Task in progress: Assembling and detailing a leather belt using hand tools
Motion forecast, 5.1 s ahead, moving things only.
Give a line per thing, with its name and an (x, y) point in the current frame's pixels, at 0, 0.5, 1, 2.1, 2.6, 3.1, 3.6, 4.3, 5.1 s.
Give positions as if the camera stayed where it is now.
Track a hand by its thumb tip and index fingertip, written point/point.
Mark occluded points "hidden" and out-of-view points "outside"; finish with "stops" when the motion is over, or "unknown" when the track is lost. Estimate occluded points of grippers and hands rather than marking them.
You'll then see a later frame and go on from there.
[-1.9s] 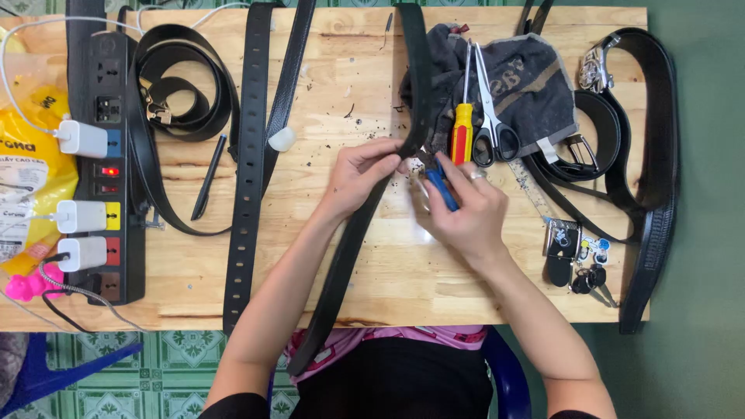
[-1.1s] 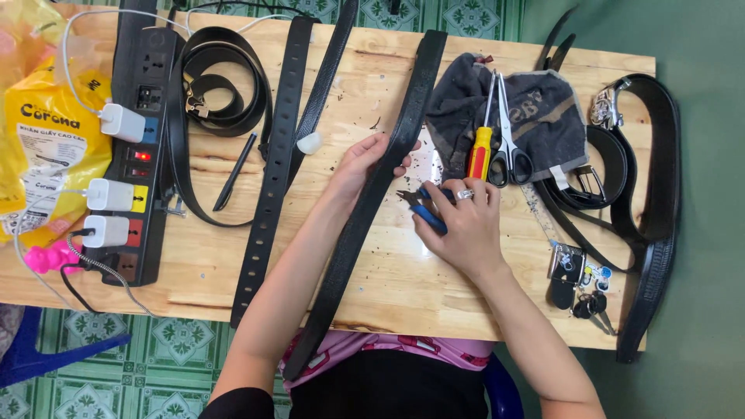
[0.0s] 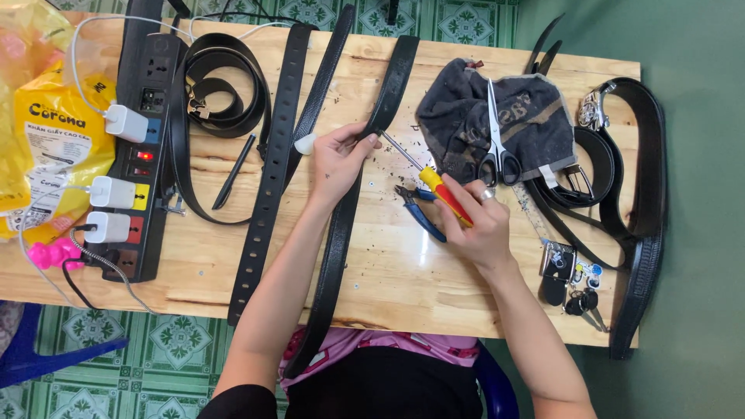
black leather belt strap: (348, 200) (349, 200) (357, 206) (345, 213) (346, 203) (345, 211) (345, 210) (347, 204) (376, 206)
yellow and red screwdriver: (432, 179) (425, 178) (427, 182) (384, 142) (379, 156) (379, 179) (395, 213) (476, 248) (464, 242)
left hand: (375, 137)/(375, 123) (375, 138)/(377, 126) (380, 137)/(388, 121) (369, 144)/(376, 125) (382, 136)/(372, 133) (387, 143)/(382, 170) (391, 150)/(388, 171) (356, 132)/(393, 144) (390, 167)/(396, 146)
right hand: (438, 201)/(443, 180) (432, 201)/(436, 182) (432, 201)/(439, 179) (384, 157)/(388, 136) (380, 177)/(386, 152) (380, 206)/(387, 179) (393, 242)/(405, 215) (475, 281)/(492, 252) (459, 278)/(482, 247)

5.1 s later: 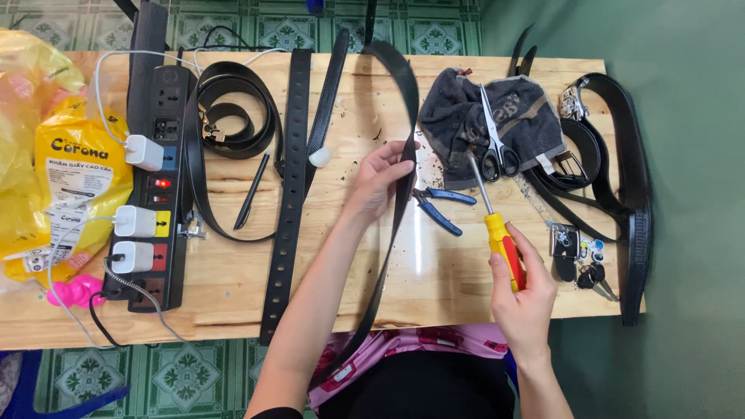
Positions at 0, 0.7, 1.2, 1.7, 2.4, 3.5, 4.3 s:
blue-handled cutting pliers: (439, 204) (439, 204) (439, 204) (437, 192) (461, 181) (464, 159) (458, 157)
yellow and red screwdriver: (495, 223) (466, 216) (473, 161) stops
left hand: (413, 165)/(415, 146) (419, 162)/(415, 143) (425, 158)/(420, 133) (414, 156)/(403, 122) (408, 152)/(396, 121) (432, 169)/(420, 146) (432, 166)/(422, 145)
right hand: (495, 257)/(511, 226) (470, 249)/(481, 218) (481, 195)/(471, 172) (433, 215)/(438, 198) (470, 184)/(456, 186) (450, 178)/(463, 148) (447, 173)/(457, 151)

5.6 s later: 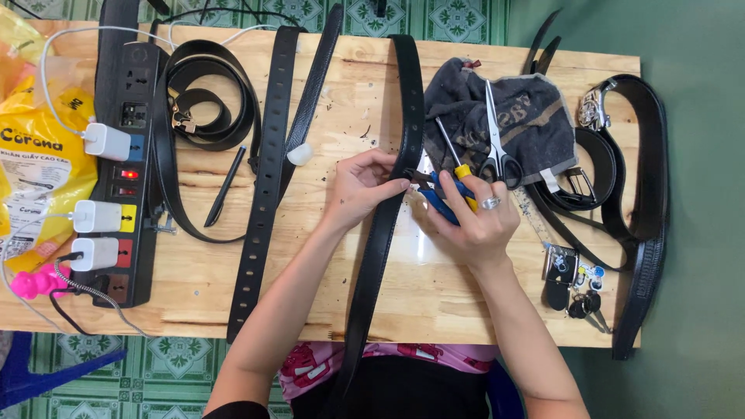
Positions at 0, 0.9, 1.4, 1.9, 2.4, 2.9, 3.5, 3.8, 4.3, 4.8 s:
black leather belt strap: (385, 216) (384, 219) (385, 217) (387, 220) (376, 223) (375, 223) (363, 223) (358, 229) (351, 231) (348, 227)
blue-handled cutting pliers: (434, 191) (433, 191) (436, 191) (454, 193) (440, 193) (438, 192) (493, 168) stops
left hand: (414, 183)/(406, 158) (411, 186)/(403, 159) (411, 184)/(403, 158) (416, 189)/(408, 161) (408, 187)/(409, 159) (410, 187)/(409, 153) (397, 161)/(393, 146) (383, 154)/(382, 140) (387, 166)/(382, 139) (382, 158)/(381, 143)
right hand: (430, 195)/(440, 175) (426, 197)/(440, 172) (424, 195)/(440, 172) (440, 196)/(462, 167) (432, 199)/(446, 172) (427, 203)/(439, 174) (474, 168)/(493, 154) (453, 174)/(476, 184) (464, 197)/(473, 189) (453, 193)/(457, 175)

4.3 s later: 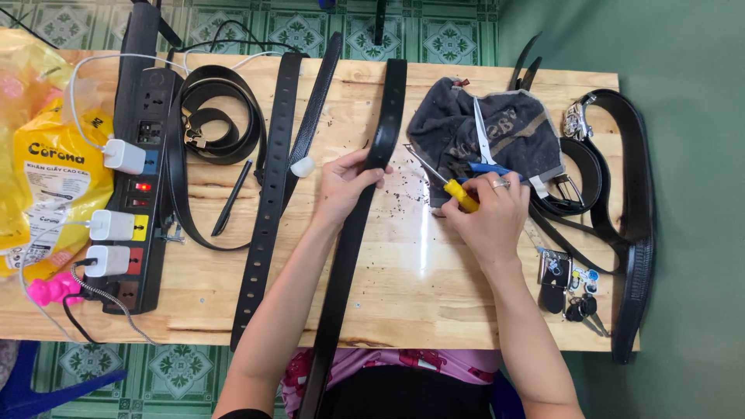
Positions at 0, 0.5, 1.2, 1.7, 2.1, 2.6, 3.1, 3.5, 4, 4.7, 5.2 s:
black leather belt strap: (352, 235) (348, 232) (348, 229) (348, 233) (343, 243) (338, 254) (341, 251) (336, 251) (346, 244) (361, 239) (358, 246)
yellow and red screwdriver: (453, 189) (445, 185) (425, 197) (424, 196) (405, 194) (400, 188) (395, 185) (379, 170) (399, 178) (400, 180) (404, 223)
left hand: (384, 173)/(379, 149) (380, 166)/(378, 153) (379, 161)/(383, 149) (379, 160)/(383, 152) (370, 160)/(375, 147) (366, 164)/(373, 147) (367, 163)/(376, 149) (367, 167)/(376, 151) (385, 177)/(392, 159) (390, 168)/(388, 171) (394, 175)/(393, 180)
right hand: (457, 201)/(465, 193) (446, 197)/(450, 181) (426, 207)/(426, 187) (423, 210)/(426, 188) (408, 214)/(406, 188) (411, 202)/(405, 184) (394, 198)/(396, 180) (383, 178)/(383, 158) (395, 191)/(403, 168) (401, 202)/(407, 169) (405, 244)/(408, 216)

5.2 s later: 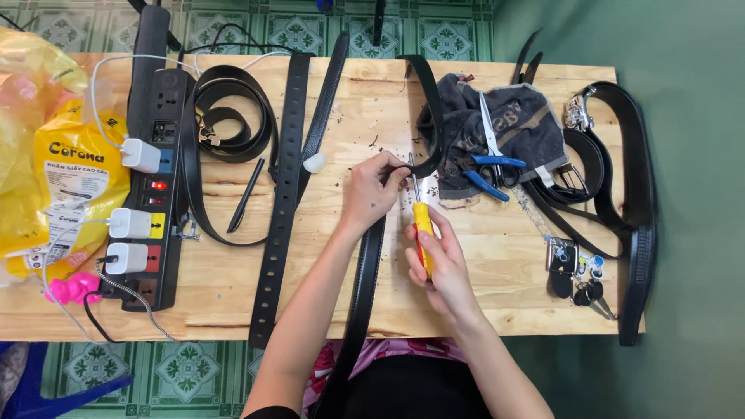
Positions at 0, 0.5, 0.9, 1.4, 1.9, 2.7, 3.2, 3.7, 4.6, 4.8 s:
black leather belt strap: (374, 236) (367, 228) (362, 230) (361, 222) (370, 216) (374, 218) (373, 223) (398, 215) stops
yellow and red screwdriver: (420, 212) (447, 295) (450, 213) (432, 204) (442, 210) stops
left hand: (408, 167)/(407, 172) (390, 150)/(388, 156) (391, 152)/(394, 143) (391, 150)/(393, 145) (396, 160)/(397, 146) (398, 172)/(400, 137) (390, 169)/(401, 146) (406, 190)/(409, 165) (401, 208)/(414, 157) (398, 213)/(410, 141)
right hand: (421, 232)/(423, 207) (439, 322)/(459, 278) (446, 241)/(451, 207) (435, 207)/(442, 184) (447, 176)/(442, 175) (448, 181)/(441, 180) (449, 183)/(441, 181) (443, 184)/(438, 169) (438, 188)/(430, 171) (436, 192)/(425, 180)

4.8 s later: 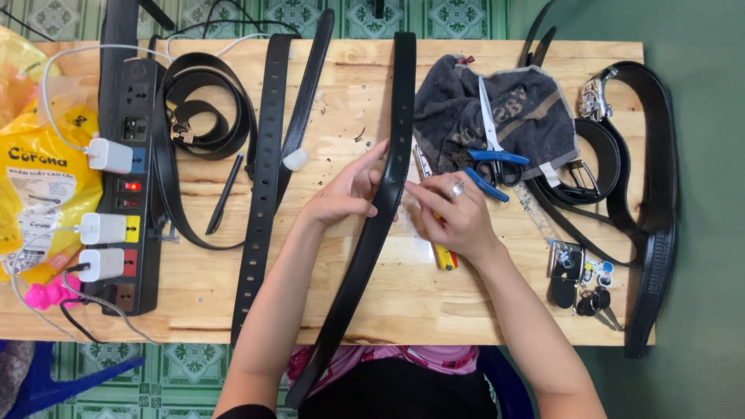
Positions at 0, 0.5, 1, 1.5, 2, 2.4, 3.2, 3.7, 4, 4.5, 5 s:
black leather belt strap: (380, 223) (378, 224) (372, 221) (410, 226) (347, 223) (343, 225) (348, 231) (370, 239) (381, 235) (384, 216) (390, 216)
clear plastic ruler: (534, 213) (534, 213) (534, 213) (534, 213) (534, 213) (534, 213) (537, 213) (458, 175) (403, 199) stops
left hand: (381, 218)/(394, 137) (383, 219)/(412, 176) (385, 181)/(394, 151) (405, 239)/(423, 197) (362, 163)/(364, 125) (346, 163)/(364, 125) (367, 181)/(374, 130) (387, 190)/(380, 132) (397, 201)/(396, 147) (397, 192)/(398, 145) (399, 197)/(401, 151)
right hand: (419, 198)/(406, 185) (422, 199)/(409, 186) (450, 181)/(435, 178) (449, 180)/(442, 182) (442, 173)/(430, 176) (547, 159)/(542, 147) (534, 234)/(546, 219) (446, 198)/(458, 176) (385, 220)/(414, 170) (400, 204)/(399, 175) (402, 207)/(417, 164)

